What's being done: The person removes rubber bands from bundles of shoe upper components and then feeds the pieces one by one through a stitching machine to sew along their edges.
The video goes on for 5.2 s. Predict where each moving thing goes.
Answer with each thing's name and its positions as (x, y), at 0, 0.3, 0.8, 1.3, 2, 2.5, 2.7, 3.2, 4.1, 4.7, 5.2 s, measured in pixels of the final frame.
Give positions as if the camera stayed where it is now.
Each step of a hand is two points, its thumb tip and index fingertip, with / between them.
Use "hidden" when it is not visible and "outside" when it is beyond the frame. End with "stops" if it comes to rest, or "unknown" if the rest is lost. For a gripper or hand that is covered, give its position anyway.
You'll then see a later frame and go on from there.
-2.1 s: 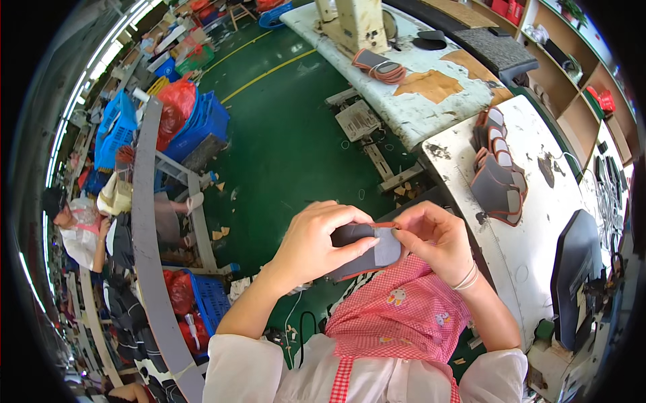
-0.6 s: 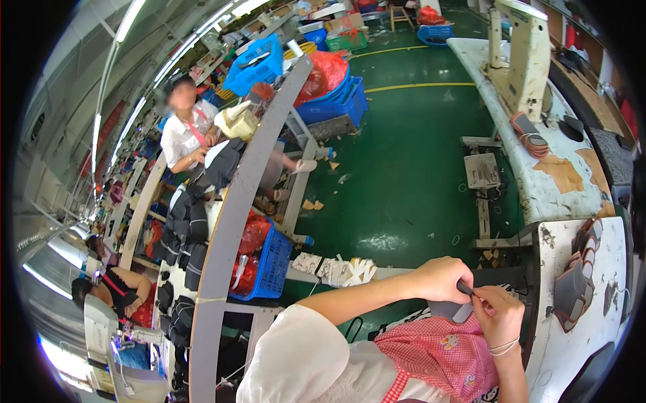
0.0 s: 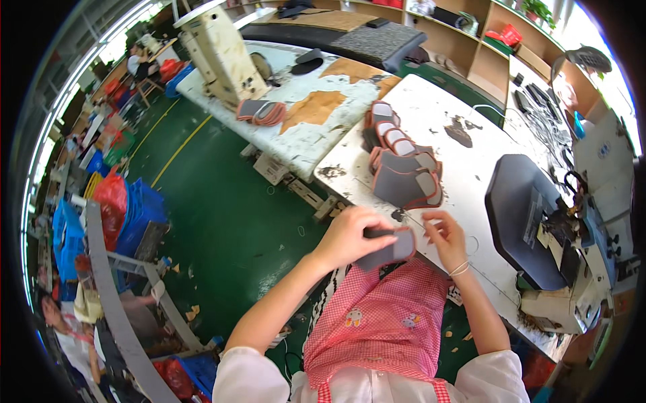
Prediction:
grey shoe upper piece with orange edge: (387, 248) (398, 186) hidden hidden hidden hidden hidden hidden hidden hidden hidden
stack of grey and orange shoe upper pieces: (402, 166) (403, 164) (400, 167) (400, 168) (381, 134) (402, 129) (411, 137) (409, 124) (343, 189) (344, 298) (356, 320)
left hand: (390, 241)/(387, 231) (392, 204)/(400, 147) (394, 207)/(390, 148) (393, 209)/(391, 149) (364, 130)/(371, 126) (393, 129)/(396, 126) (400, 138)/(406, 137) (394, 126)/(398, 122) (345, 192)/(340, 180) (318, 281)/(337, 279) (368, 332)/(364, 295)
right hand: (425, 225)/(423, 217) (438, 202)/(451, 184) (411, 199)/(425, 179) (406, 196)/(416, 167) (430, 165)/(436, 154) (434, 135)/(433, 128) (430, 138)/(425, 133) (462, 140)/(473, 124) (423, 209)/(419, 180) (344, 303)/(335, 277) (356, 318)/(352, 269)

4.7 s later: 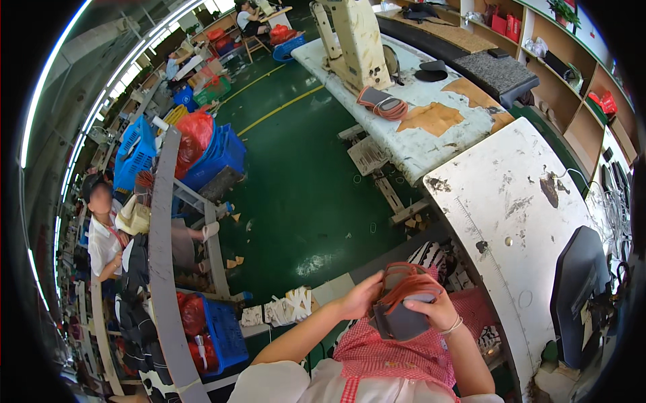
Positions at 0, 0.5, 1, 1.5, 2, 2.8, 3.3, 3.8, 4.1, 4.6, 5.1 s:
stack of grey and orange shoe upper pieces: (404, 302) (405, 326) (401, 312) (400, 317) (399, 325) (447, 126) stops
bundle of grey and orange shoe upper pieces: (382, 103) (382, 103) (382, 103) (382, 103) (382, 103) (382, 103) (378, 103) (418, 171) (415, 216) (398, 237) (397, 244)
white rubber band: hidden hidden hidden (429, 302) (391, 326) (452, 124) (445, 126) stops
white rubber band: (381, 104) (381, 104) (381, 104) (381, 104) (381, 104) (381, 104) (395, 134) (412, 176) (414, 219) (394, 222) (398, 232)
left hand: (388, 278)/(400, 284) (407, 342)/(416, 308) (402, 290)/(415, 254) (425, 300)/(427, 295) (389, 279)/(386, 294) (374, 173)/(375, 155) (388, 116)/(381, 99) (391, 146)/(408, 149) (412, 197)/(442, 188) (402, 246)/(396, 213) (407, 254)/(387, 214)
right hand: (404, 306)/(406, 280) (407, 325)/(420, 279) (401, 300)/(405, 275) (405, 291)/(411, 268) (408, 324)/(407, 286) (464, 124)/(460, 120) (470, 154)/(474, 146) (421, 165)/(432, 136) (434, 215)/(454, 177) (416, 241)/(414, 229) (421, 240)/(419, 235)

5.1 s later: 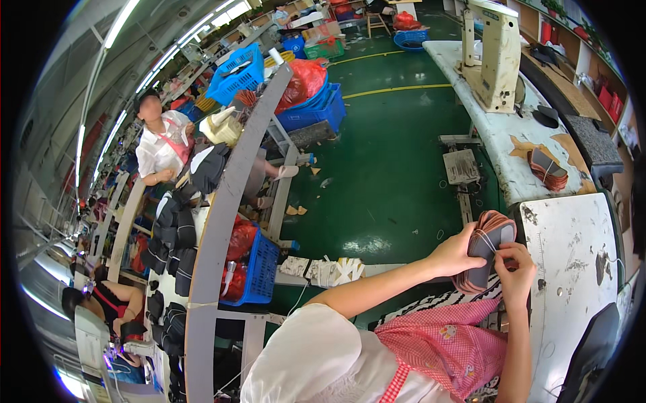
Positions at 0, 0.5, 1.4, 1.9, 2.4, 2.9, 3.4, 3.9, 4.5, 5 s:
bundle of grey and orange shoe upper pieces: (485, 250) (500, 261) (451, 335) (490, 333) (556, 297) (528, 374) (528, 368) (529, 366) (525, 366) (532, 374)
white rubber band: (488, 241) (499, 266) (516, 338) hidden hidden hidden hidden hidden hidden hidden
left hand: (483, 265)/(478, 224) (486, 286)/(489, 241) (420, 331)/(462, 328) (479, 333)/(496, 328) (565, 302)/(575, 297) (529, 363)/(543, 351) (528, 354)/(542, 347) (527, 344)/(539, 336) (528, 349)/(534, 341) (523, 358)/(528, 366)
right hand: (499, 258)/(500, 253) (501, 276)/(502, 276) (535, 322)/(534, 339) (516, 372)/(531, 342) outside outside (524, 378)/(531, 384) (526, 375)/(535, 381) (523, 372)/(527, 378) (521, 383)/(524, 389)

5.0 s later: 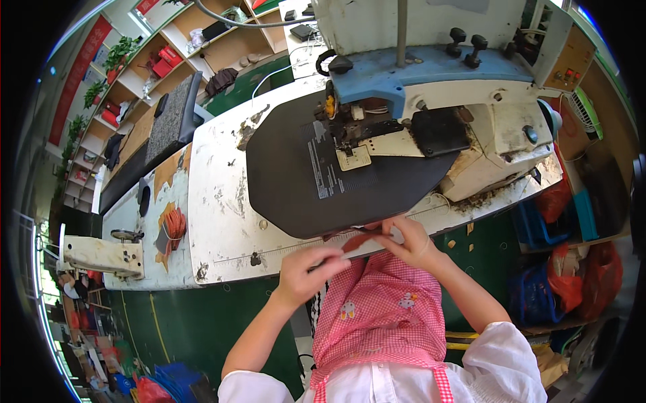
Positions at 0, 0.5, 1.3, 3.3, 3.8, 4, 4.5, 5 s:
grey shoe upper piece with orange edge: (353, 245) (330, 191) (323, 174) (303, 145) (302, 138) (301, 139) (296, 143) (292, 161)
left hand: (337, 263)/(344, 260) (356, 236)/(356, 196) (329, 218)/(350, 178) (310, 185)/(337, 165) (305, 177)/(330, 154) (305, 175)/(330, 152) (303, 177)/(328, 148) (317, 195)/(329, 156)
right hand: (377, 239)/(386, 231) (376, 219)/(367, 180) (384, 190)/(371, 175) (397, 194)/(389, 185) (398, 190)/(388, 181) stops

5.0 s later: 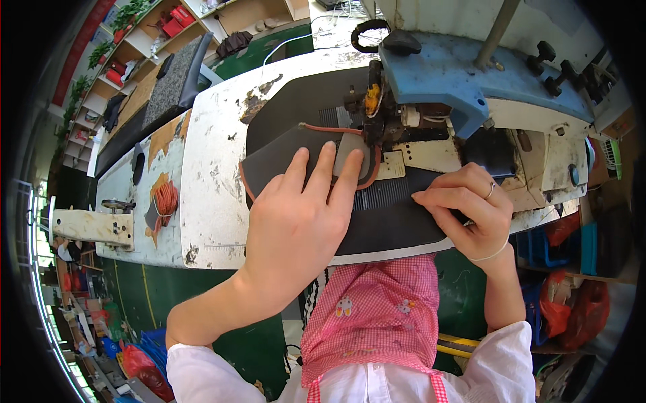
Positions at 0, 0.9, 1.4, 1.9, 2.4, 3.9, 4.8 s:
grey shoe upper piece with orange edge: (308, 161) (322, 173) (335, 187) (367, 197) (373, 190) (210, 217) (210, 217)
grey shoe upper piece with orange edge: hidden hidden hidden hidden hidden (355, 268) (349, 186)
left hand: (330, 195)/(352, 152) (328, 170)/(356, 149) (332, 181)/(353, 145) (366, 221)/(359, 165) (350, 159)/(317, 126) (320, 266)/(320, 247) (345, 218)/(382, 188)

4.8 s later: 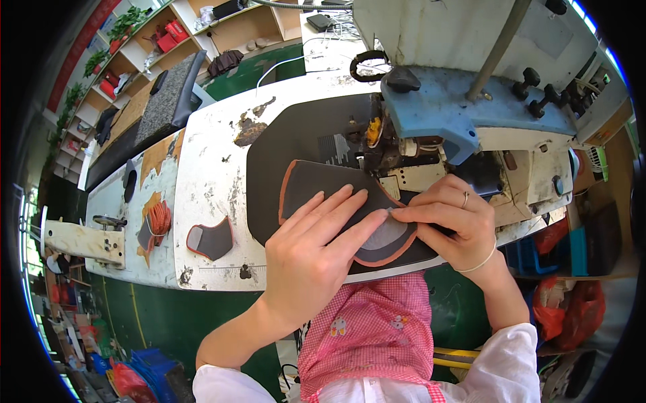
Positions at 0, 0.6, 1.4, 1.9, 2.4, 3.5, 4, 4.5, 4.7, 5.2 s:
grey shoe upper piece with orange edge: (345, 210) (341, 202) (331, 177) (325, 161) (319, 156) (327, 184) (319, 199) (325, 207) (335, 215) (366, 216)
left hand: (342, 240)/(377, 211) (337, 226)/(374, 203) (323, 218)/(359, 201) (317, 201)/(350, 183) (312, 195)/(346, 172) (328, 193)/(348, 175) (326, 193)/(358, 176) (326, 195)/(355, 168) (335, 209)/(353, 172) (362, 237)/(355, 185)
right hand: (415, 228)/(400, 211) (412, 225)/(400, 212) (423, 226)/(416, 219) (425, 225)/(417, 218) unknown

